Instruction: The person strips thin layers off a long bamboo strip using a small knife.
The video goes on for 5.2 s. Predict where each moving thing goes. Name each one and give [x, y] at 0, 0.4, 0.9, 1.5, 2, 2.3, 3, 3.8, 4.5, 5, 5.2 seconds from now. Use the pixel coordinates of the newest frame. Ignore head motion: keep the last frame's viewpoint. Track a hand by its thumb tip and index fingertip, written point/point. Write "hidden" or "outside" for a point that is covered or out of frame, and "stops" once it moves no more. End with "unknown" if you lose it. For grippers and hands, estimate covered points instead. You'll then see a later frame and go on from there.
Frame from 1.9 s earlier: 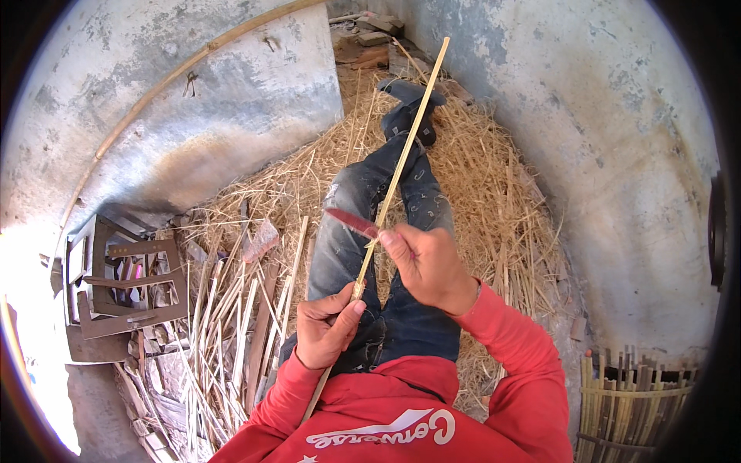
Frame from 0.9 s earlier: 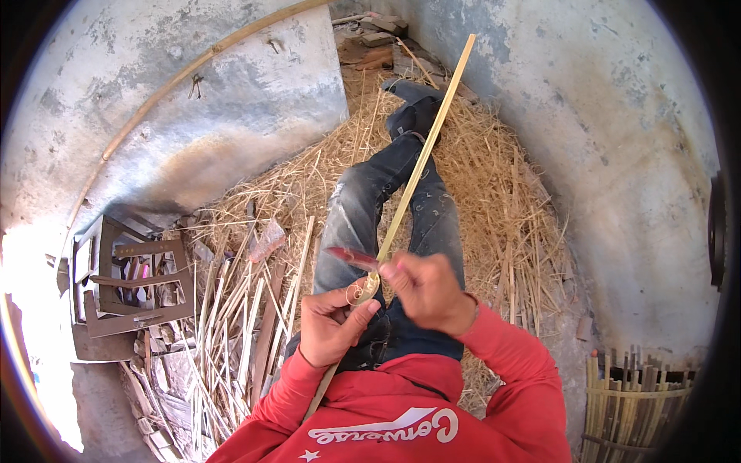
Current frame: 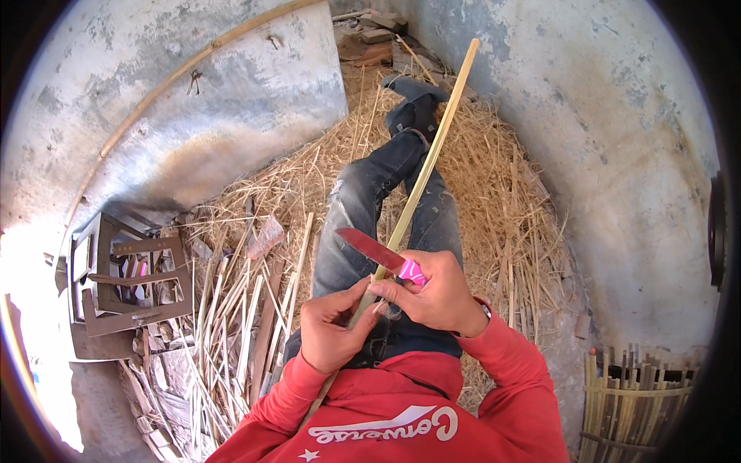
long thin bamboo strip: [402, 227] [344, 229] [377, 227] [376, 230] [378, 249] [401, 276] [392, 235] [411, 270] [406, 251] [397, 246] [405, 261]
small knife with pink handle: [386, 257] [399, 266] [435, 205] [359, 274] [420, 158] [517, 122] [381, 280] [534, 112] [460, 179] [385, 270] [418, 210]
left hand: [378, 306]/[372, 277] [340, 282]/[332, 262] [354, 287]/[365, 264] [347, 278]/[359, 300] [350, 287]/[364, 314] [354, 325]/[367, 350] [358, 274]/[382, 285] [361, 337]/[377, 350] [384, 293]/[399, 293] [381, 276]/[393, 246] [385, 299]/[398, 267]
right hand: [378, 286]/[388, 278] [414, 278]/[419, 274] [442, 223]/[443, 235] [364, 285]/[391, 284] [426, 168]/[439, 179] [513, 117]/[512, 134] [383, 290]/[403, 289] [525, 121]/[519, 145] [432, 215]/[429, 219] [393, 278]/[410, 285] [422, 227]/[434, 242]

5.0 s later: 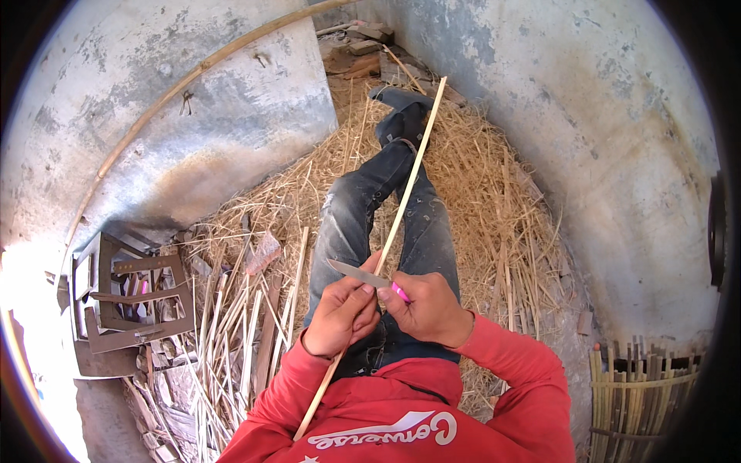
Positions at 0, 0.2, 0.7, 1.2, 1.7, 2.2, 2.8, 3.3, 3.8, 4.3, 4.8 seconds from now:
long thin bamboo strip: [384, 256] [393, 270] [396, 263] [384, 247] [384, 248] [388, 288] [380, 271] [370, 269] [386, 280] [377, 270] [362, 261]
small knife with pink handle: [374, 280] [404, 219] [505, 150] [430, 226] [385, 264] [453, 124] [410, 234] [361, 289] [458, 126] [436, 158] [372, 259]
left hand: [370, 286]/[381, 256] [374, 308]/[387, 277] [367, 323]/[383, 290] [369, 274]/[389, 257] [372, 274]/[385, 246] [368, 330]/[384, 300] [360, 323]/[372, 291] [356, 317]/[365, 285] [357, 351]/[369, 316] [355, 330]/[365, 295] [355, 290]/[362, 256]
right hand: [382, 287]/[400, 293] [408, 236]/[422, 250] [498, 154]/[481, 176] [408, 235]/[411, 247] [387, 277]/[410, 282] [461, 142]/[469, 172] [381, 244]/[402, 239] [369, 304]/[394, 299] [467, 134]/[467, 157] [413, 187]/[406, 194] [377, 270]/[398, 276]

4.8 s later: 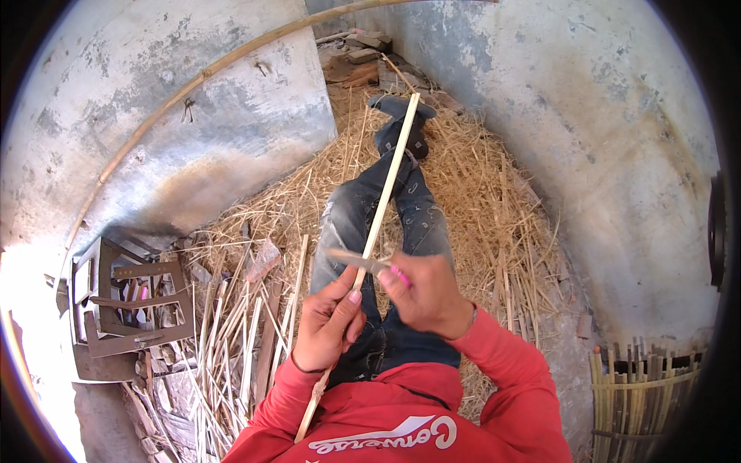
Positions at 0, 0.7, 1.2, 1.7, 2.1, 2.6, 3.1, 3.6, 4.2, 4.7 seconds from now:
long thin bamboo strip: [364, 266] [363, 286] [363, 288] [366, 286] [358, 291] [368, 295] [360, 289] [366, 293] [365, 284] [359, 285]
small knife with pink handle: [373, 265] [465, 154] [464, 207] [380, 253] [367, 257] [437, 139] [371, 258] [427, 140] [408, 185] [375, 268]
left hand: [356, 295]/[363, 262] [352, 319]/[361, 291] [354, 299]/[363, 286] [364, 298]/[370, 269] [360, 302]/[366, 276] [359, 326]/[367, 293] [359, 316]/[361, 285] [356, 333]/[359, 299] [358, 320]/[361, 284] [350, 308]/[362, 278]
right hand: [378, 275]/[398, 281] [465, 169]/[462, 164] [470, 215]/[476, 223] [380, 267]/[403, 272] [374, 260]/[398, 263] [439, 168]/[446, 195] [371, 269]/[398, 273] [435, 167]/[449, 195] [393, 218]/[395, 218] [376, 278]/[403, 285]

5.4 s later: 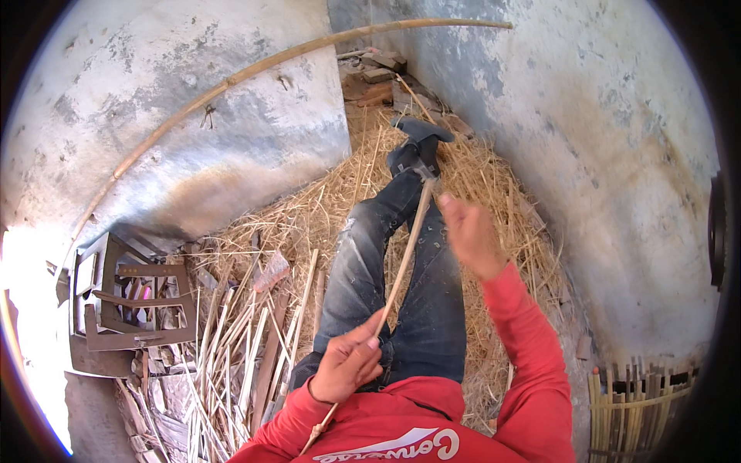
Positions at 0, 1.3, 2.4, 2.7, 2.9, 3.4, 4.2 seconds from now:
long thin bamboo strip: [386, 313] [372, 311] [399, 290] [405, 296] [396, 282] [396, 278] [390, 272]
small knife with pink handle: [432, 182] [419, 205] [450, 159] [444, 180] [404, 234] [414, 214] [389, 239]
left hand: [376, 341]/[389, 310] [366, 332]/[375, 302] [359, 371]/[372, 336] [364, 377]/[380, 341] [362, 363]/[374, 325] [361, 360]/[373, 321] [361, 333]/[378, 304]
right hand: [443, 208]/[453, 230] [423, 223]/[434, 232] [469, 171]/[463, 193] [454, 193]/[452, 215] [427, 235]/[430, 253] [431, 229]/[429, 240] [404, 252]/[407, 266]

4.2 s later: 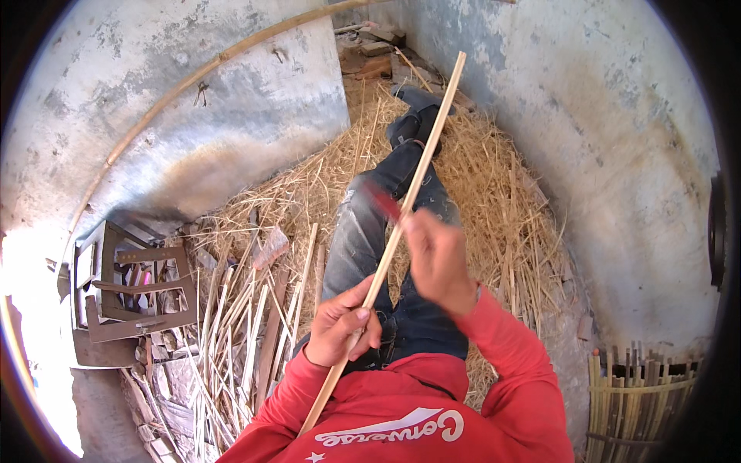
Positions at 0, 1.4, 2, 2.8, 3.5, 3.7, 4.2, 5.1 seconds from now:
long thin bamboo strip: [393, 244] [402, 252] [393, 246] [392, 245] [265, 247] [306, 222] [396, 232] [391, 240]
small knife with pink handle: [391, 208] [412, 201] [368, 273] [385, 275] [391, 324] [502, 198] [410, 165] [417, 154]
left hand: [364, 309]/[381, 278] [369, 334]/[378, 297] [368, 322]/[374, 289] [368, 318]/[370, 287] [283, 269]/[281, 250] [304, 284]/[298, 252] [371, 318]/[376, 280] [350, 320]/[368, 289]
right hand: [407, 222]/[411, 238] [426, 209]/[431, 228] [385, 278]/[394, 291] [380, 292]/[386, 287] [402, 319]/[413, 316] [482, 215]/[485, 216] [429, 176]/[433, 201] [434, 172]/[434, 198]

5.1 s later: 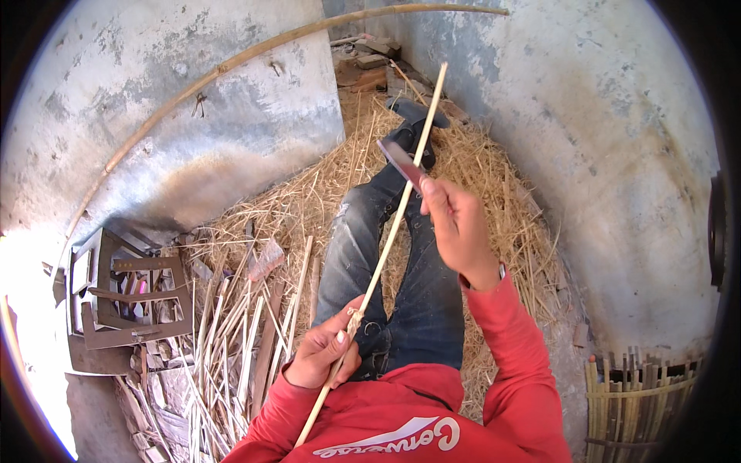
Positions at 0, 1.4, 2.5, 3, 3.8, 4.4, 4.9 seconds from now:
small knife with pink handle: [409, 170] [388, 203] [349, 279] [410, 198] [404, 193] [394, 204] [376, 228]
left hand: [345, 332]/[362, 301] [344, 326]/[361, 298] [338, 315]/[357, 287] [345, 324]/[369, 295] [347, 333]/[363, 304] [359, 339]/[372, 306] [359, 330]/[371, 296]
right hand: [425, 188]/[426, 213] [406, 211]/[416, 231] [370, 278]/[371, 290] [389, 227]/[406, 237] [425, 201]/[424, 218] [407, 213]/[422, 229] [398, 228]/[411, 243]

